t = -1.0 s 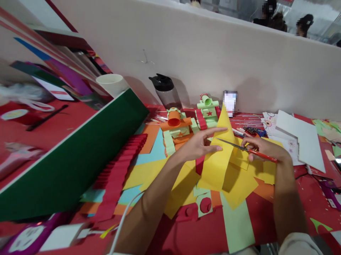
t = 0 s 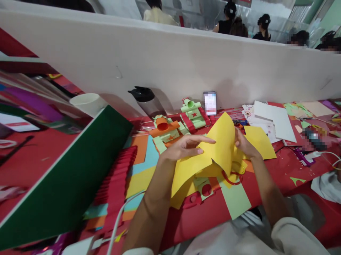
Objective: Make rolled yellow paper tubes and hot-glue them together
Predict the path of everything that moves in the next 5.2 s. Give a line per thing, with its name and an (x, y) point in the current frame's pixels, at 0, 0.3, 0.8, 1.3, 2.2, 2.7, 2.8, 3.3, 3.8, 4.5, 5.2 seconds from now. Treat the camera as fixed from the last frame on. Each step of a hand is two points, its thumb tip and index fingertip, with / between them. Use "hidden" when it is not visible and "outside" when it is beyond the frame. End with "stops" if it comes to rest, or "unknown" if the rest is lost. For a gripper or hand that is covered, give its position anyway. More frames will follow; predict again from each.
large yellow paper sheet: (223, 142) (234, 145) (252, 144) (254, 148) (259, 145) stops
yellow paper rectangle: (188, 169) (193, 160) (199, 157) (218, 148) (226, 142) (226, 138) (227, 137) (224, 138) (237, 118) (216, 151) (216, 147)
yellow paper rectangle: (180, 193) (180, 193) (180, 193) (180, 193) (180, 193) (180, 193) (180, 193) (168, 182) (161, 169) (214, 159) (220, 153)
yellow paper rectangle: hidden hidden hidden hidden hidden (185, 178) (185, 178) (185, 178) (185, 178) (185, 178) (177, 182)
left hand: (205, 152)/(213, 143) (209, 144)/(214, 135) (206, 149)/(202, 151) (214, 141)/(207, 139) (223, 151)/(222, 142) (221, 148)/(224, 144) (216, 146)/(219, 139) (175, 175)/(161, 165) (132, 170)/(132, 173) (187, 159)/(187, 154) (161, 173)/(159, 173)
right hand: (234, 142)/(226, 125) (240, 136)/(239, 130) (253, 134)/(253, 131) (250, 134)/(252, 126) (241, 134)/(240, 131) (232, 138)/(231, 127) (234, 136)/(235, 124) (235, 137)/(232, 133) (241, 131)/(242, 122) (222, 149)/(220, 144) (225, 144)/(224, 140)

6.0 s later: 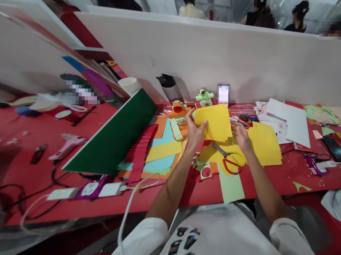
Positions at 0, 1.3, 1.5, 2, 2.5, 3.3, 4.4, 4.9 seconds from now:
yellow paper rectangle: (212, 123) (218, 122) (218, 123) (212, 125) (214, 123) (214, 129) (218, 120) (217, 121)
left hand: (209, 118)/(196, 109) (212, 118)/(208, 110) (208, 117)/(210, 116) (209, 121)/(205, 117) (211, 122)/(208, 123) (210, 121)/(208, 118) (209, 124)/(204, 123) (209, 124)/(204, 124)
right hand: (234, 128)/(231, 125) (220, 120)/(221, 120) (218, 120)/(220, 118) (218, 118)/(220, 118) (215, 123)/(219, 122) (219, 121)/(222, 118) (228, 117)/(230, 116) (227, 118)/(227, 116)

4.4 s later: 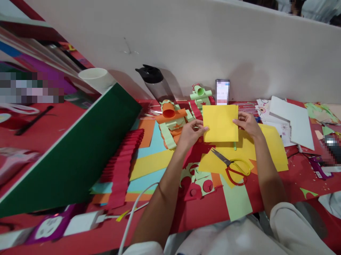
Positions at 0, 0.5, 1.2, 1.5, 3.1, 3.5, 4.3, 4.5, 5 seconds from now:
yellow paper rectangle: (221, 123) (221, 124) (221, 124) (234, 121) (229, 127) stops
yellow paper rectangle: (221, 123) (219, 124) (219, 124) (206, 113) (218, 123) (215, 121) stops
left hand: (210, 128)/(203, 126) (209, 129)/(203, 127) (210, 129)/(204, 127) (198, 121)/(191, 122) unknown
right hand: (232, 121)/(233, 118) (231, 122)/(230, 119) (232, 122)/(231, 117) (240, 118)/(238, 115) (234, 119)/(233, 113) (231, 122)/(230, 114) (231, 125)/(225, 110) (231, 126)/(225, 110) (227, 124)/(225, 109)

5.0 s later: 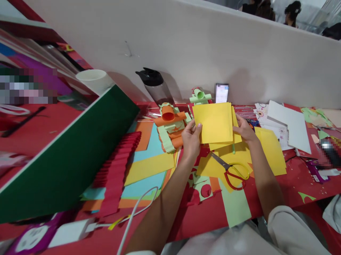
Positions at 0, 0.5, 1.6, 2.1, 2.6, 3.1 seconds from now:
yellow paper rectangle: (226, 131) (238, 113) (219, 124) (226, 121) (228, 118) (258, 110)
yellow paper rectangle: (213, 123) (198, 114) (213, 133) (214, 132) (213, 133) (214, 128)
left hand: (203, 123)/(201, 118) (194, 120)/(190, 125) (211, 133)/(205, 136) (211, 127)/(209, 122) (213, 126)/(211, 124) (209, 126)/(206, 121)
right hand: (226, 127)/(225, 113) (245, 115)/(247, 108) (233, 121)/(229, 114) (233, 121)/(232, 113) (234, 118)/(234, 113) (251, 112)/(249, 113)

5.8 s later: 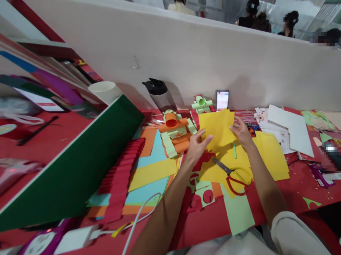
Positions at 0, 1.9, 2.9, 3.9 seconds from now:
yellow paper rectangle: (220, 130) (225, 155) stops
yellow paper rectangle: (215, 130) (222, 138) (223, 141) (225, 139)
left hand: (211, 134)/(213, 133) (217, 135)/(218, 129) (217, 136)/(217, 127) (214, 142)/(223, 136)
right hand: (229, 127)/(231, 117) (238, 119)/(230, 122) (236, 138)/(222, 138) (229, 142)/(224, 135)

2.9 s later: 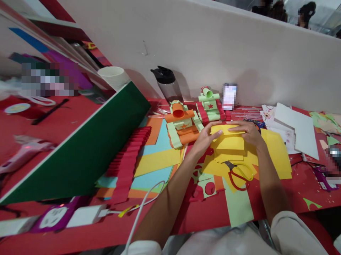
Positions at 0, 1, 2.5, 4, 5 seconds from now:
yellow paper rectangle: (228, 136) (230, 134) (227, 131) (226, 130) (226, 123)
left hand: (222, 131)/(222, 122) (219, 137)/(228, 131) (225, 133)/(222, 125) (223, 134)/(218, 127) (224, 137)/(224, 133)
right hand: (241, 135)/(228, 134) (234, 138)/(229, 131) (235, 130)/(230, 129) (237, 132)/(233, 126) (241, 119)/(233, 116)

